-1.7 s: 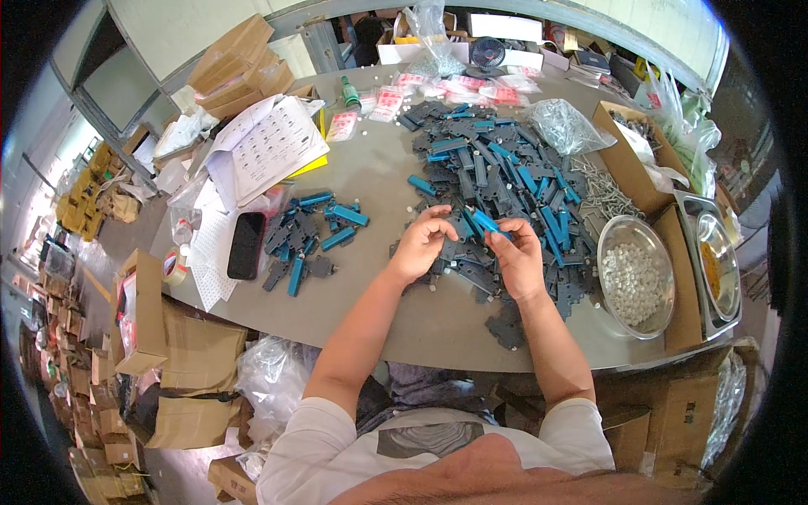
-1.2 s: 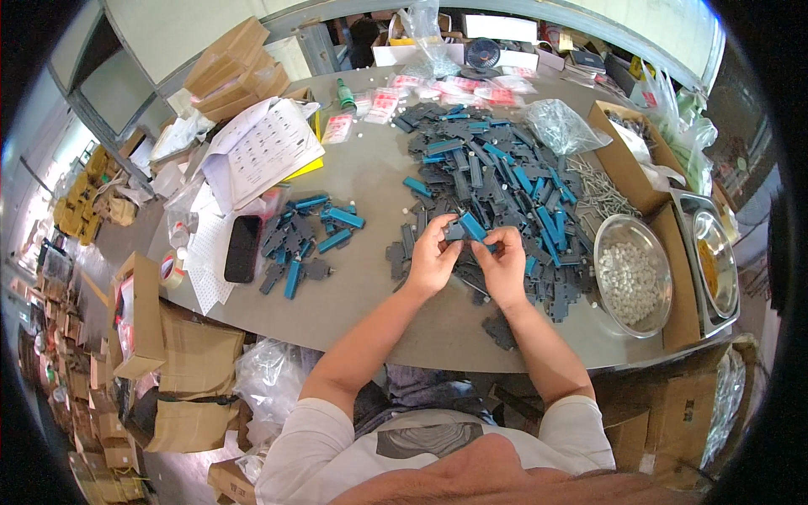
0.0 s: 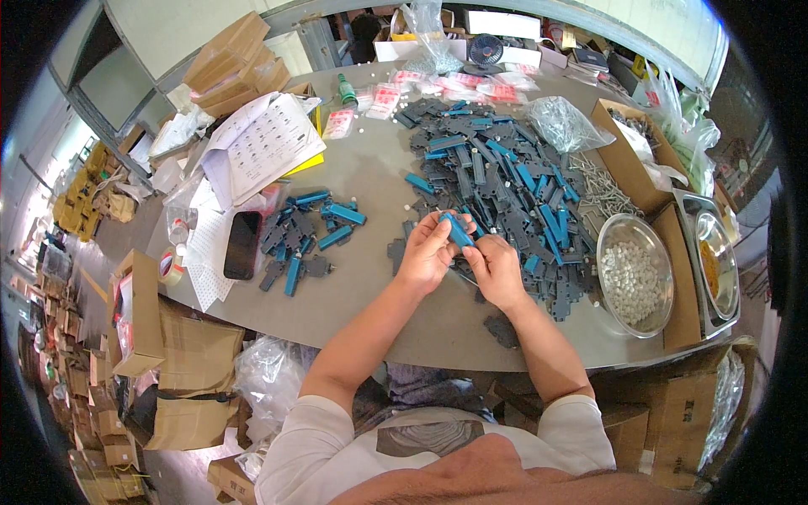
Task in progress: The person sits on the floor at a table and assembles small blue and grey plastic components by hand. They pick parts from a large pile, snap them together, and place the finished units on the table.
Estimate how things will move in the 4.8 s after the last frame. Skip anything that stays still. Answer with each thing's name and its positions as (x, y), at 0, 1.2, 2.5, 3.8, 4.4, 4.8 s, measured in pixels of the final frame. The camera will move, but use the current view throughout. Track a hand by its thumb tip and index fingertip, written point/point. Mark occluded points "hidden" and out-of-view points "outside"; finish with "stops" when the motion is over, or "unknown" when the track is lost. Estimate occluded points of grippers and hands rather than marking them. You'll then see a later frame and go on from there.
blue and grey plastic component: (457, 230) (356, 253) stops
left hand: (446, 222)/(453, 214) (430, 211)/(429, 207) (452, 216)/(467, 214) (425, 199)/(436, 200) (456, 231)/(445, 208) (458, 235)/(450, 213)
right hand: (467, 251)/(476, 253) (492, 233)/(495, 235) (476, 240)/(479, 250) (495, 228)/(500, 225) (523, 225)/(526, 203) (524, 217)/(527, 203)

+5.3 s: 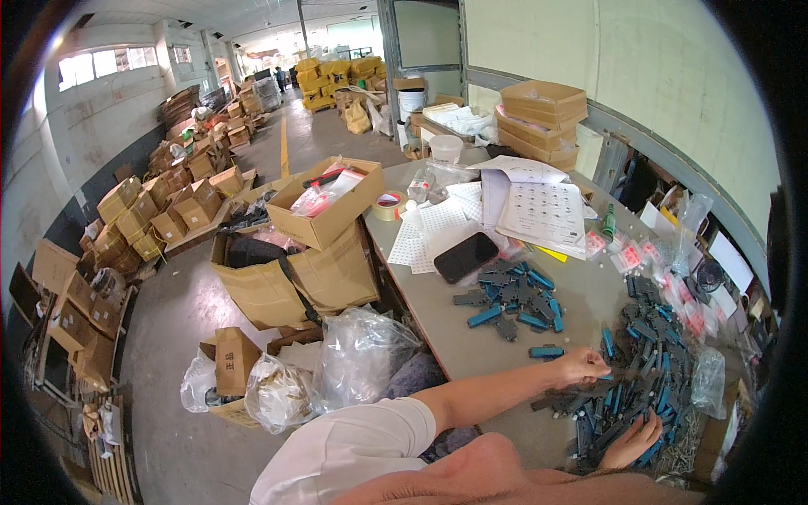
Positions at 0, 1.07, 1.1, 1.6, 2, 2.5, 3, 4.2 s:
blue and grey plastic component: (601, 374) (602, 346) (603, 347) (591, 359) (609, 357) (643, 368) (627, 401) (647, 401)
left hand: (604, 377)/(603, 373) (594, 349)/(592, 347) (591, 339)/(590, 339) (551, 377)/(561, 356) (570, 379)/(578, 359) (605, 382)/(601, 371) (598, 395)/(606, 396) (596, 408)/(614, 400)
right hand: (644, 419)/(655, 409) (628, 421)/(639, 418) (627, 419)/(634, 419) (604, 416)/(610, 420) (598, 417)/(608, 415) (615, 414)/(608, 413) (611, 416)/(607, 420) (615, 413)/(620, 416)

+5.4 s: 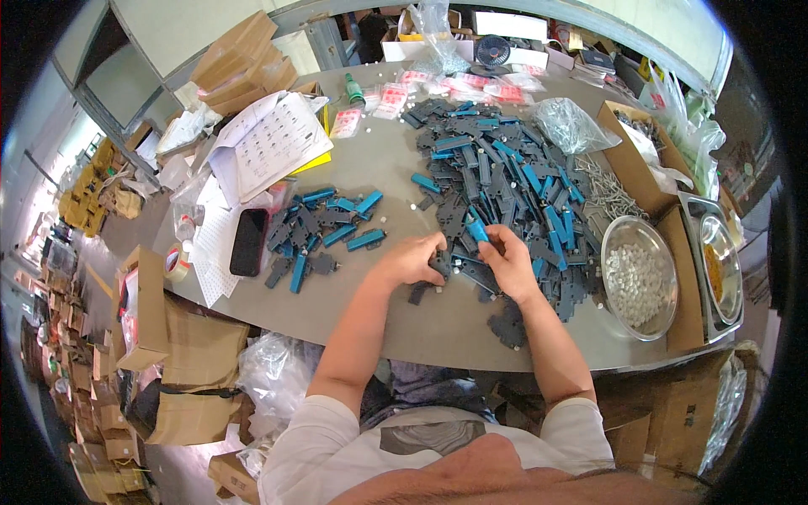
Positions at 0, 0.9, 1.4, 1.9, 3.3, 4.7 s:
blue and grey plastic component: (477, 231) (469, 241) (462, 234) (324, 199) (318, 186) hidden
flat grey plastic plate: (439, 265) (457, 236) hidden hidden hidden hidden
flat grey plastic plate: hidden hidden hidden (419, 262) (428, 266) (458, 225)
left hand: (440, 278)/(439, 250) (464, 244)/(469, 233) (450, 223)/(461, 221) (334, 194)/(323, 185) (423, 285)/(421, 251) (451, 231)/(452, 219)
right hand: (481, 245)/(482, 234) (469, 257)/(482, 246) (472, 249)/(483, 254) (468, 252)/(477, 252) (482, 242)/(486, 235) (488, 233)/(484, 232)

